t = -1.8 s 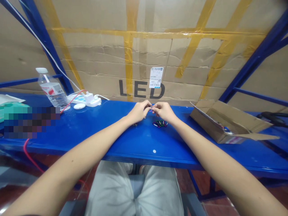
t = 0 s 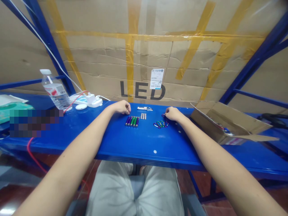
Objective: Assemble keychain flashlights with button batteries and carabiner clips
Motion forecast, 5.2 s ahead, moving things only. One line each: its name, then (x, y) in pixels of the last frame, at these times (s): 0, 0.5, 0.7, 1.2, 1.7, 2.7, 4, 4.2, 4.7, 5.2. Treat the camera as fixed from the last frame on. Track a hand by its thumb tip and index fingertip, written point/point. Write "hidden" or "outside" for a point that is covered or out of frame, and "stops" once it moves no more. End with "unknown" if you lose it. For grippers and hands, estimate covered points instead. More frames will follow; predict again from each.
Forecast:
purple carabiner clip: (164, 115) (164, 115) (164, 115) (164, 115) (165, 115) (169, 124) stops
silver flashlight body: (142, 108) (142, 108) (142, 108) (142, 108) (142, 108) (142, 108) (141, 105) (146, 104) (148, 109) hidden
silver carabiner clip: (149, 109) (149, 109) (149, 109) (149, 109) (149, 109) (149, 109) (147, 106) (152, 103) (155, 108) (156, 112)
silver flashlight end cap: (146, 108) (146, 108) (146, 108) (146, 108) (146, 108) (146, 108) (145, 105) (150, 103) (152, 109) (153, 112)
left hand: (128, 115)/(130, 112) (129, 115)/(131, 114) (129, 116)/(131, 114) (129, 113)/(132, 113) (128, 109)/(129, 110) (127, 109)/(129, 110) (141, 106)/(140, 106) (147, 105)/(150, 104) (150, 109)/(151, 111) (149, 112)/(151, 114)
right hand: (166, 115)/(165, 115) (166, 114)/(165, 115) (166, 115)/(165, 115) (166, 115)/(165, 115) (168, 116)/(163, 116) (172, 125)/(173, 125) (158, 108)/(157, 108) (153, 106)/(152, 104) (152, 110)/(155, 113) (152, 113)/(156, 116)

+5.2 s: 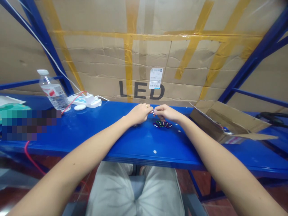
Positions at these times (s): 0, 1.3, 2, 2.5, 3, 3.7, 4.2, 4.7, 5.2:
silver flashlight body: hidden (144, 110) hidden hidden hidden hidden hidden hidden (121, 116)
silver carabiner clip: (155, 112) (157, 104) (159, 106) (159, 106) (159, 106) (151, 109) (151, 110) (153, 106) (157, 106)
silver flashlight end cap: (153, 112) (154, 105) (156, 107) (156, 108) (157, 106) (148, 109) (149, 110) (151, 106) (155, 105)
left hand: (148, 112)/(151, 114) (150, 107)/(150, 109) (144, 109)/(143, 111) (142, 109)/(143, 111) unknown
right hand: (152, 113)/(155, 115) (156, 105)/(153, 108) (157, 107)/(156, 110) (157, 107)/(156, 110) (157, 106)/(157, 110) (149, 110)/(150, 113) (149, 110)/(151, 113) (152, 108)/(153, 111) (157, 107)/(156, 110)

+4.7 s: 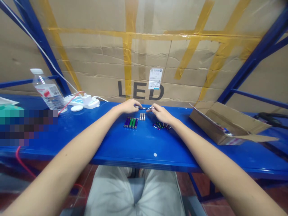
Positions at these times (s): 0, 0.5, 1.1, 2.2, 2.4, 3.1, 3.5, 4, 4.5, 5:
silver flashlight body: hidden (120, 118) (122, 123) stops
silver carabiner clip: (152, 107) (157, 107) (157, 107) (148, 110) (149, 110) (150, 107) (151, 108) (163, 112) stops
silver flashlight end cap: (150, 107) (155, 106) (155, 107) (147, 108) (147, 108) (149, 107) (147, 108) (126, 109) (125, 115) (125, 117)
left hand: (136, 109)/(141, 109) (120, 117)/(122, 118) (124, 120)/(125, 120) (147, 108)/(148, 109) (147, 107)/(147, 109) (149, 109)/(149, 111) (147, 109)/(146, 108) (128, 108)/(127, 108) (123, 115)/(125, 116) (124, 116)/(126, 118)
right hand: (151, 109)/(152, 112) (156, 108)/(156, 111) (156, 108)/(156, 112) (149, 113)/(144, 112) (149, 112)/(142, 107) (151, 109)/(146, 110) (152, 108)/(148, 106) (162, 112)/(162, 113) (161, 115)/(162, 116) (161, 115)/(162, 116)

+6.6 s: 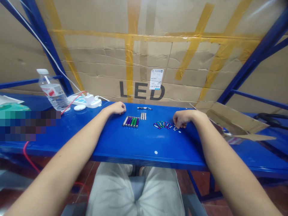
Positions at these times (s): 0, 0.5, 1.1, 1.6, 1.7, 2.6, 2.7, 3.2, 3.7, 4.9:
black flashlight body: (141, 108) (141, 108) (141, 108) (141, 108) (141, 108) (141, 107) (141, 107) (148, 102) (147, 109) hidden
blue carabiner clip: (150, 109) (150, 109) (150, 109) (150, 109) (150, 109) (150, 109) (149, 108) (154, 103) (152, 109) (159, 107)
black flashlight end cap: (145, 108) (145, 108) (145, 108) (145, 108) (145, 108) (145, 108) (145, 108) (151, 102) (150, 109) (156, 106)
left hand: (124, 112)/(125, 113) (124, 112)/(125, 113) (124, 112)/(125, 113) (124, 112)/(125, 113) (124, 112)/(125, 113) (141, 107)/(143, 106) (143, 108)/(144, 106) (149, 103)/(150, 103) (149, 109)/(149, 110) (142, 106)/(143, 108)
right hand: (179, 129)/(177, 127) (176, 130)/(176, 128) (174, 125)/(177, 125) (175, 125)/(178, 125) (174, 126)/(179, 125) (175, 112)/(172, 113) (170, 110)/(166, 111) (154, 105)/(153, 101) (149, 108)/(152, 110) (156, 107)/(157, 109)

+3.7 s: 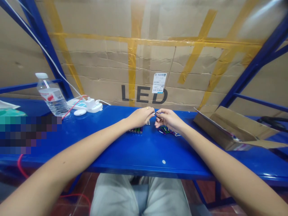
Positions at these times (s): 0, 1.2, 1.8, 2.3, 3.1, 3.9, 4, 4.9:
black flashlight body: (152, 114) hidden hidden hidden hidden hidden hidden (127, 109)
blue carabiner clip: (158, 115) (164, 112) (163, 113) stops
left hand: (153, 114)/(153, 115) (145, 111)/(146, 112) (145, 113)/(147, 115) (141, 112)/(145, 112) (141, 113)/(147, 115) (142, 114)/(149, 117) (142, 114)/(149, 117) (126, 115)/(128, 112)
right hand: (154, 114)/(157, 115) (161, 112)/(161, 113) stops

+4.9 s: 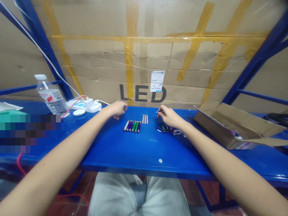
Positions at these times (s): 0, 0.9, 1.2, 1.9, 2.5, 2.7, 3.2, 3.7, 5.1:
black flashlight body: (124, 109) (122, 126) (122, 126) (123, 126) (123, 127) hidden hidden hidden hidden
blue carabiner clip: (160, 112) (160, 113) (160, 113) (159, 114) (156, 114) (152, 115) (150, 111) (150, 113) (152, 115)
black flashlight end cap: (158, 112) (158, 113) (157, 113) (156, 114) (153, 114) (150, 115) (147, 111) (148, 112) (150, 115)
left hand: (124, 114)/(127, 112) (125, 124)/(127, 123) (125, 124)/(128, 121) (122, 121)/(128, 120) (143, 113)/(144, 111) (150, 117)/(151, 116) (147, 114)/(148, 113) (146, 112)/(148, 112) (150, 116)/(150, 115)
right hand: (159, 113)/(159, 113) (159, 113)/(159, 114) (159, 114)/(159, 115) (158, 114)/(158, 115) (152, 115)/(155, 115) (149, 117)/(152, 117) (152, 113)/(154, 110) (151, 113)/(151, 111) (150, 116)/(152, 116)

